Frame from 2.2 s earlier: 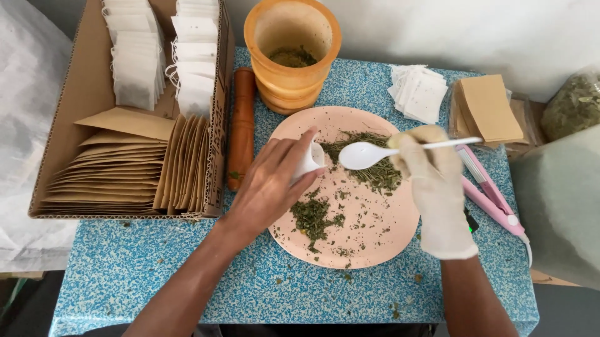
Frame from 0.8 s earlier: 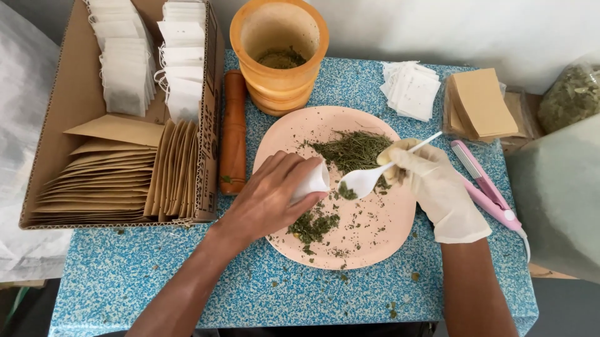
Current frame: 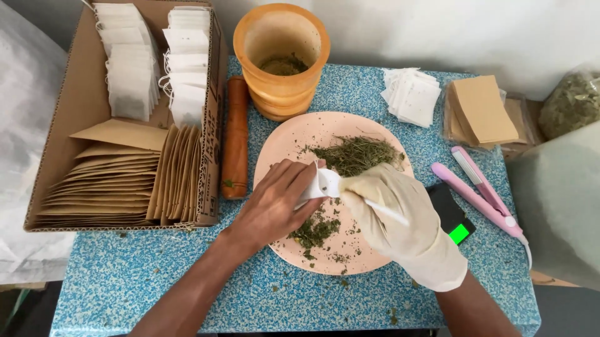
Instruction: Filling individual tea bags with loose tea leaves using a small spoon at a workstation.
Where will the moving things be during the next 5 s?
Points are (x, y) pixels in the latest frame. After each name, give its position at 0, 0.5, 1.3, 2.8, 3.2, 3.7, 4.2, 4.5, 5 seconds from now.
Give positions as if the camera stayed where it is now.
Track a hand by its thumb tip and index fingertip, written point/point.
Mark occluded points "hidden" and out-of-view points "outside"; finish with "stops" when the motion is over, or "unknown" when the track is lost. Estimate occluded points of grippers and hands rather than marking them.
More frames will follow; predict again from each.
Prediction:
white plastic spoon: (361, 198) (374, 173) (365, 194) (356, 193) (383, 166) (372, 200) (366, 178) (339, 215) (340, 231)
white drawstring tea bag: (313, 184) (302, 172) (306, 175) (307, 177) (315, 183) (313, 182) (303, 170) (305, 170) (308, 173)
left hand: (321, 199)/(324, 166) (312, 183)/(308, 153) (313, 186)/(311, 156) (313, 191)/(316, 162) (319, 197)/(322, 167) (318, 195)/(319, 166) (314, 184)/(303, 155) (315, 181)/(306, 155) (321, 185)/(310, 155)
right hand: (347, 194)/(343, 192) (374, 162)/(369, 166) (366, 182)/(358, 189) (358, 184)/(347, 187) (391, 152)/(377, 161) (367, 198)/(356, 199) (354, 183)/(352, 165) (328, 248)/(328, 202) (365, 303)/(331, 211)

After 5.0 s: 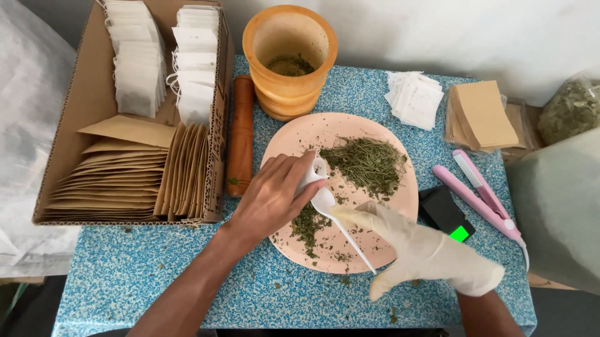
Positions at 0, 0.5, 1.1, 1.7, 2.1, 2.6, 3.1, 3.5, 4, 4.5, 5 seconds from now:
white drawstring tea bag: (313, 173) (320, 184) (334, 184) (332, 176) (333, 179) (331, 173) (321, 171) (324, 177) (325, 175) (331, 183) (328, 180)
left hand: (325, 185)/(315, 156) (327, 198)/(326, 167) (324, 186)/(332, 188) (320, 184)/(322, 191) (324, 189)/(322, 194) (321, 185)/(317, 191) (324, 189)/(322, 176) (322, 188)/(325, 176) (321, 188)/(320, 183) (319, 184)/(315, 186) (318, 185)/(313, 191)
right hand: (367, 301)/(335, 211) (326, 192)/(328, 179) (350, 179)/(356, 173) (336, 191)/(336, 182) (341, 187)/(340, 180) (339, 184)/(342, 186) (336, 190)/(337, 179) (335, 194)/(334, 188) (337, 191)/(338, 187) (338, 189)/(338, 184) (334, 192)/(335, 191)

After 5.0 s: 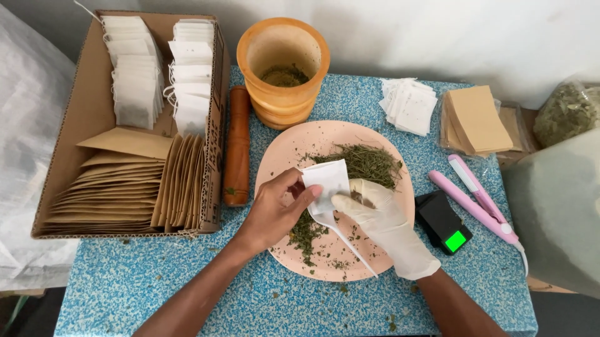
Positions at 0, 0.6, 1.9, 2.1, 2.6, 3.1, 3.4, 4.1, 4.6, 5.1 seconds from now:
white drawstring tea bag: (326, 184) (326, 178) (326, 183) (325, 178) (329, 177) (338, 175) (337, 187) (332, 197) (335, 199) (323, 183)
left hand: (316, 190)/(311, 195) (322, 194)/(317, 196) (316, 191)/(308, 194) (321, 192)/(315, 197) (321, 199)/(315, 205) (326, 200)/(323, 199) (325, 200)/(324, 199) (320, 196)/(320, 198) (322, 195)/(327, 194) (308, 182)/(309, 183)
right hand: (332, 196)/(333, 195) (331, 197)/(332, 192) (329, 196)/(334, 201) (330, 194)/(334, 198) (335, 195)/(339, 193) (326, 197)/(325, 187) (337, 196)/(337, 180) (340, 187)/(342, 180) (349, 188)/(349, 184) (356, 184)/(355, 178)

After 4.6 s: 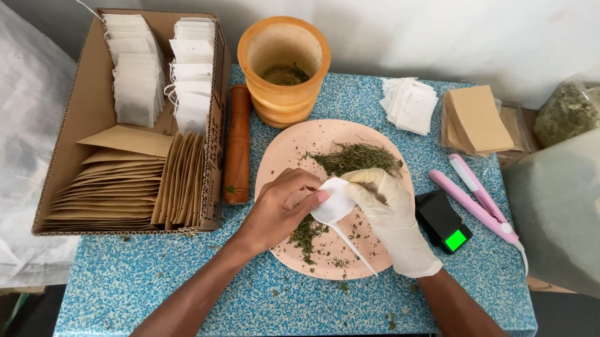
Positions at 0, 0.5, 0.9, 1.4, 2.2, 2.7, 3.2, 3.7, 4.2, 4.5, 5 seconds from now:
white drawstring tea bag: (335, 198) (323, 182) (330, 193) (333, 195) (443, 207) (439, 207) (439, 207) (438, 207) (453, 193) (375, 190) (331, 183)
left hand: (322, 194)/(327, 193) (308, 181)/(309, 182) (318, 187)/(322, 189) (317, 194)/(323, 193) (321, 198)/(330, 185) (320, 198)/(329, 189) (319, 194)/(330, 190) (318, 194)/(331, 189) (327, 197)/(337, 185) (355, 202)/(349, 157) (319, 179)/(322, 179)
right hand: (349, 187)/(349, 183) (356, 184)/(355, 178) (335, 199)/(351, 175) (351, 181)/(353, 179) (459, 193)/(448, 192) (469, 199)/(483, 193) (459, 201)/(477, 199) (461, 202)/(473, 197) (475, 200)/(481, 177) (395, 183)/(400, 159) (345, 176)/(341, 165)

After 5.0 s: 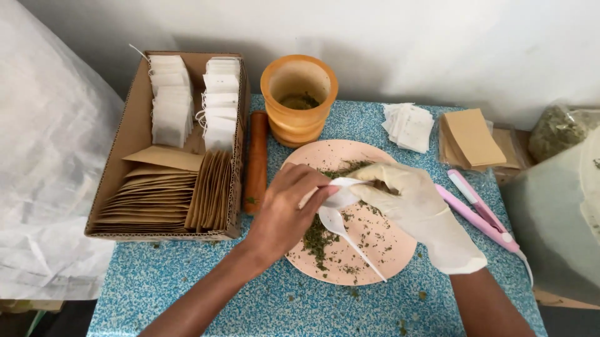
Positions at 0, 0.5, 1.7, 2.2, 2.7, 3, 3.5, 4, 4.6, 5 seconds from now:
white drawstring tea bag: (341, 192) (239, 116) (215, 137) (215, 138) (215, 135) stops
left hand: (331, 187)/(334, 187) (220, 108)/(208, 74) (206, 131)/(207, 125) (199, 145)/(208, 148) (203, 146)/(201, 152) (203, 140)/(202, 151) (200, 140)/(200, 147) (209, 143)/(205, 148) (200, 147)/(199, 145) (250, 145)/(247, 147)
right hand: (353, 186)/(349, 177) (259, 99)/(267, 105) (194, 108)/(204, 112) (191, 106)/(199, 110) (193, 108)/(201, 109) (193, 109)/(202, 110) (197, 107)/(205, 107) (195, 104)/(204, 103) (199, 102)/(207, 99) (286, 169)/(298, 165)

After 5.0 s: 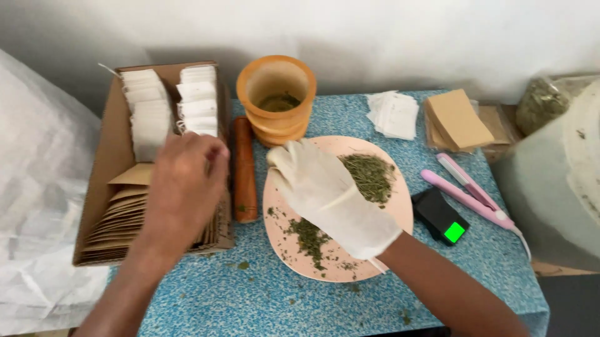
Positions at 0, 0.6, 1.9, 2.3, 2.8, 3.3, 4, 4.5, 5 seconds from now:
white drawstring tea bag: (401, 119) (401, 119) (398, 116) (360, 179) (336, 203) (331, 209) (328, 214) (324, 209) (329, 202)
left hand: (227, 155)/(224, 158) (367, 142)/(371, 136) (403, 133)/(377, 95) (349, 190)/(339, 184) (328, 209)/(323, 206) (324, 212)/(327, 187) (323, 205)/(324, 201) (314, 200)/(318, 190) (325, 206)/(331, 204)
right hand: (268, 174)/(280, 169) (384, 141)/(389, 125) (406, 112)/(408, 111) (374, 163)/(369, 160) (339, 199)/(342, 194) (336, 205)/(336, 193) (337, 200)/(328, 189) (333, 215)/(333, 198) (338, 202)/(340, 189)

